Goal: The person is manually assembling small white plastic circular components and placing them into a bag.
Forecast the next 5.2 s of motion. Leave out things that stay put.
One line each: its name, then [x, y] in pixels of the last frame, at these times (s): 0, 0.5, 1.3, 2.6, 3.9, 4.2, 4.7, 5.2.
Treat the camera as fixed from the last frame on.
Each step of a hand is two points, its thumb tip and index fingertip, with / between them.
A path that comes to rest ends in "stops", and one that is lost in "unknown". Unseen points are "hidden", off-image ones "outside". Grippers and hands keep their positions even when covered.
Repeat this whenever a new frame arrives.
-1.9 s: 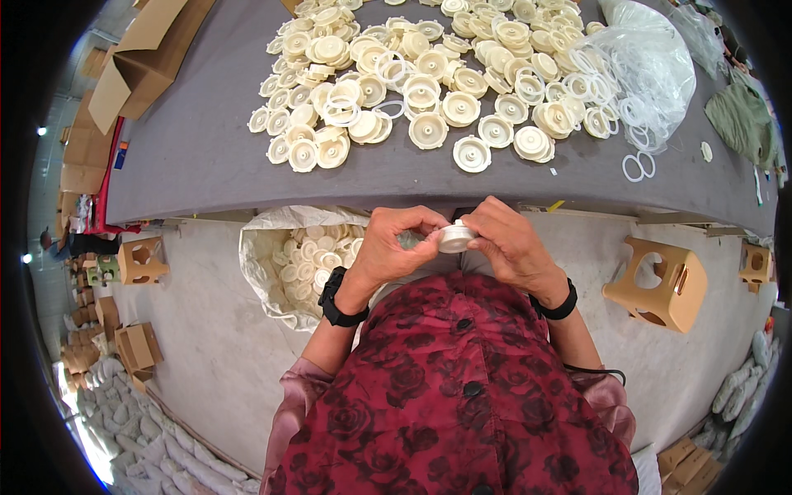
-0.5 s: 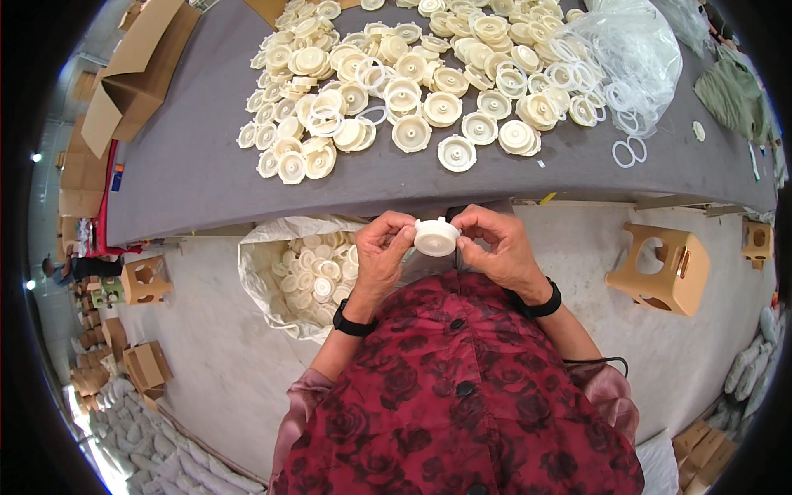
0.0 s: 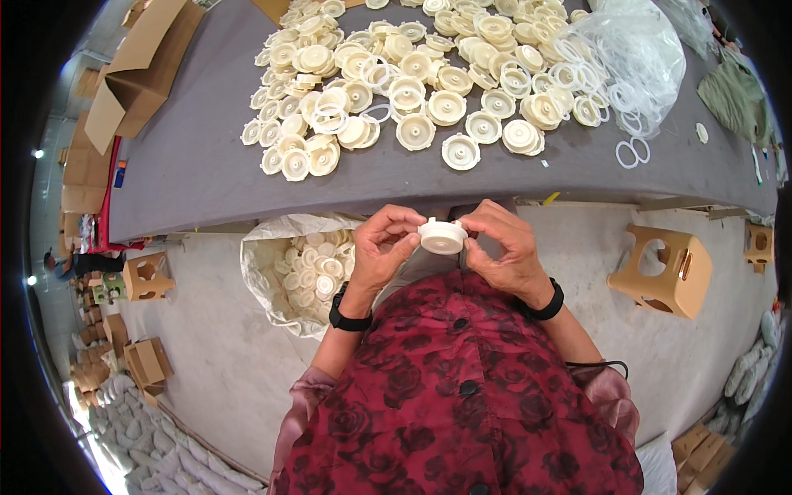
white plastic cap: [353, 130] [353, 130] [353, 130] [380, 117] [382, 131] [392, 130] [408, 143] [445, 179]
translucent sealing ring: [376, 114] [376, 114] [375, 112] [382, 120] [383, 132] [393, 132] [407, 144] hidden
left hand: [417, 236]/[418, 224] [422, 249]/[425, 239] [346, 224]/[336, 207] [363, 114]/[363, 113] [362, 135]/[376, 122] [374, 141]/[386, 126] [385, 156]/[389, 132] [414, 175]/[427, 167]
right hand: [471, 241]/[465, 224] [465, 247]/[458, 230] [393, 123]/[393, 121] [401, 114]/[396, 112] [405, 129]/[403, 120] [419, 132]/[412, 115] [431, 150]/[428, 137] [470, 175]/[464, 159]

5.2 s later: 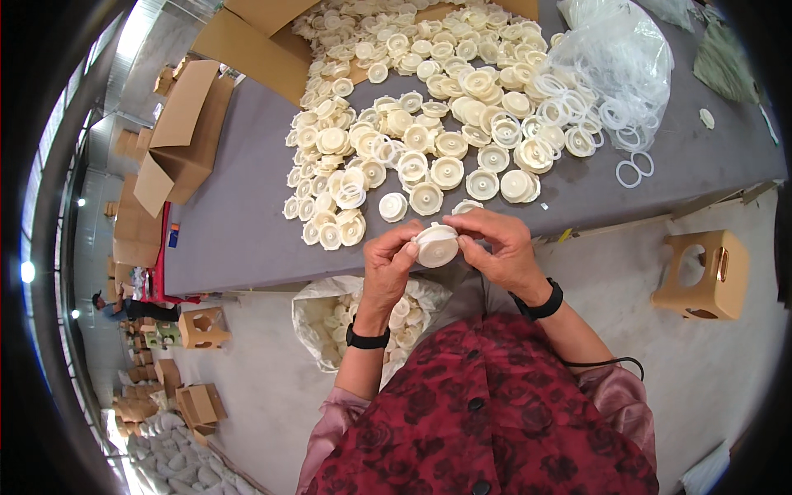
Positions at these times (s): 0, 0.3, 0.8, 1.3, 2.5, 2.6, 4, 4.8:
white plastic cap: [436, 245] [452, 259] [459, 223] [459, 254] [451, 255] [451, 255] hidden hidden
translucent sealing ring: [412, 166] [412, 166] [412, 166] [412, 166] [412, 166] [412, 166] [412, 166] [433, 149]
left hand: [414, 244]/[426, 234] [438, 248]/[446, 253] [451, 235]/[440, 203] [448, 267]/[454, 250] [450, 258]/[449, 226] [451, 254]/[443, 216] [363, 314]/[356, 290] [412, 202]/[407, 203]
right hand: [459, 237]/[452, 225] [474, 249]/[467, 240] [482, 222]/[475, 213] [478, 236]/[469, 222] [468, 253]/[462, 240] [469, 248]/[462, 237] [435, 245]/[433, 231] [434, 142]/[434, 144]

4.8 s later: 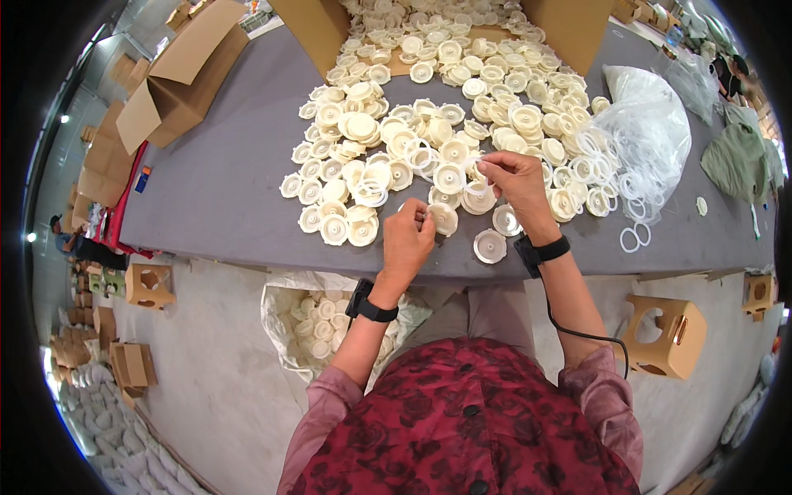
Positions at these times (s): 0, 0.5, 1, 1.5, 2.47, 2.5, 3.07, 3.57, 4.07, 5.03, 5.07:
white plastic cap: [442, 220] [461, 258] [458, 273] [460, 275] [449, 272] [450, 272] [457, 275] [461, 280] stops
translucent sealing ring: [476, 171] [464, 256] [460, 269] [462, 272] [450, 268] [450, 268] [457, 268] hidden hidden hidden hidden
left hand: [431, 215]/[425, 214] [445, 244]/[449, 239] [454, 256]/[450, 244] [454, 262]/[455, 254] [442, 258]/[444, 251] [441, 258]/[443, 251] [440, 267]/[445, 257] [443, 277]/[453, 260] [452, 279]/[448, 263] [455, 294]/[446, 255] [453, 294]/[445, 256]
right hand: [480, 164]/[478, 166] [465, 242]/[463, 239] [464, 257]/[464, 254] [464, 257]/[467, 253] [472, 282]/[464, 265] [472, 284]/[464, 267] [471, 285]/[476, 270] [477, 285]/[477, 272] [479, 292]/[478, 284] [477, 288]/[480, 264] [478, 289]/[480, 265]

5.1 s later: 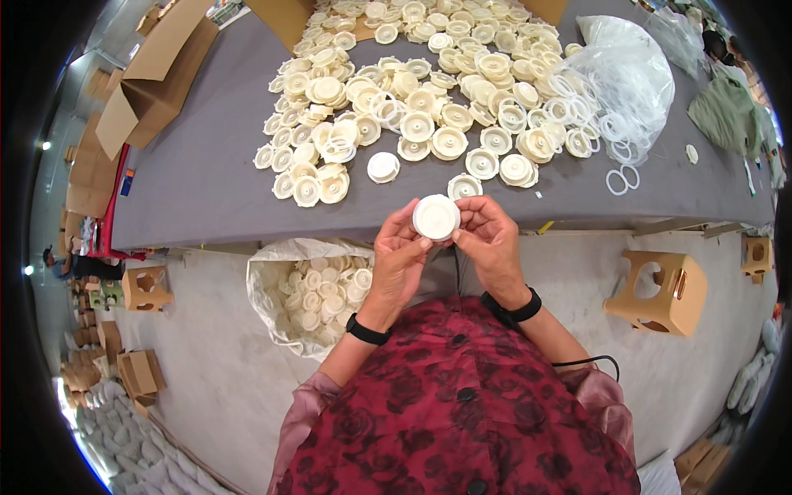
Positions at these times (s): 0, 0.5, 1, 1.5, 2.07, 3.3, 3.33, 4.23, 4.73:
white plastic cap: [436, 217] [444, 261] [445, 299] [456, 269] [444, 291] [392, 293] [392, 293] hidden hidden
white plastic cap: [333, 188] [333, 188] [333, 188] [333, 188] [333, 188] [333, 188] [333, 188] [329, 182] [358, 176]
translucent sealing ring: [338, 150] [338, 150] [338, 150] [338, 150] [338, 150] [338, 150] [338, 150] [353, 133] [382, 143]
left hand: [429, 239]/[419, 201] [421, 267]/[429, 248] [433, 301]/[439, 296] [442, 278]/[445, 260] [436, 289]/[438, 284] [388, 291]/[388, 284] [375, 291]/[375, 285] [344, 196]/[336, 191] [353, 184]/[356, 178]
right hand: [454, 231]/[455, 206] [469, 259]/[462, 245] [465, 298]/[458, 288] [473, 272]/[466, 261] [464, 283]/[457, 273] [432, 281]/[427, 256] [429, 279]/[425, 254] [372, 135]/[376, 132] [403, 140]/[402, 144]

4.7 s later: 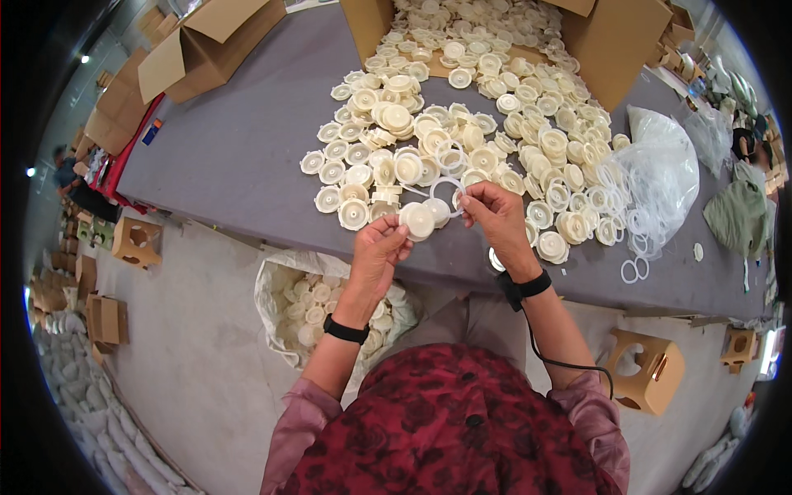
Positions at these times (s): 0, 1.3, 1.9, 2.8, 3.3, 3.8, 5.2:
white plastic cap: [417, 222] [450, 272] [457, 270] [463, 269] [467, 301] [475, 294] [464, 298]
translucent sealing ring: [447, 197] [450, 271] [456, 270] [461, 269] hidden hidden hidden
left hand: [405, 226]/[407, 220] [434, 277]/[442, 264] [441, 277]/[446, 263] [442, 276]/[450, 261] [444, 293]/[453, 286] [457, 304]/[462, 283] [435, 300]/[436, 284]
right hand: [464, 199]/[461, 201] [469, 258]/[466, 257] [469, 274]/[459, 258] [472, 279]/[467, 249] [478, 290]/[472, 282] [491, 285]/[485, 277] [468, 293]/[463, 293]

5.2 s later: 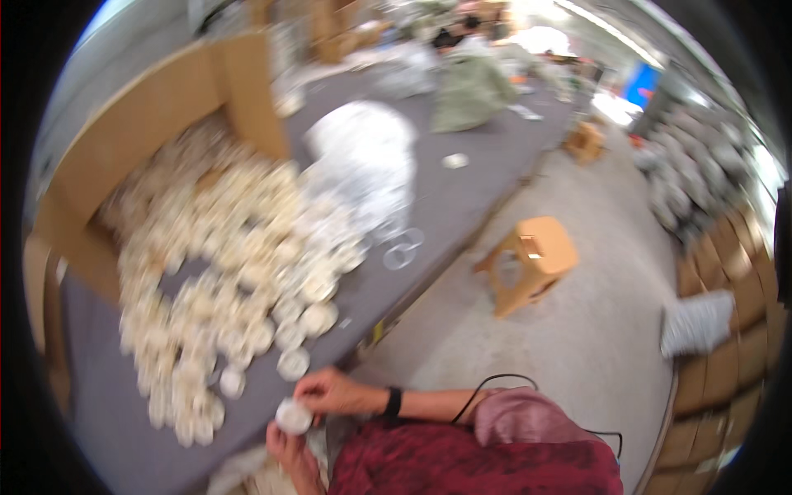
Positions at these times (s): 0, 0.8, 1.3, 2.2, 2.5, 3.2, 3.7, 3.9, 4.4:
white plastic cap: [293, 416] [310, 427] [300, 417] [318, 419] [321, 426] hidden hidden hidden hidden
white plastic cap: [293, 364] [293, 364] [293, 364] [293, 364] [293, 364] [285, 377] [262, 428] [252, 424] [257, 407]
translucent sealing ring: [213, 371] [213, 371] [213, 371] [213, 371] [213, 371] [213, 371] [214, 367] [217, 367] [258, 406]
left hand: [291, 428]/[284, 415] [294, 423]/[297, 418] [293, 422]/[286, 411] [304, 424]/[303, 417] [318, 425]/[318, 420] [275, 418]/[262, 400] [259, 434]/[263, 432] [250, 432]/[252, 427] [245, 415]/[254, 410]
right hand: [300, 405]/[300, 406] [313, 417]/[311, 415] [307, 407]/[305, 407] [326, 404]/[317, 401] [326, 417]/[315, 412] [304, 375]/[298, 372] [225, 368]/[216, 359] [220, 357]/[221, 357] [262, 394]/[260, 393]

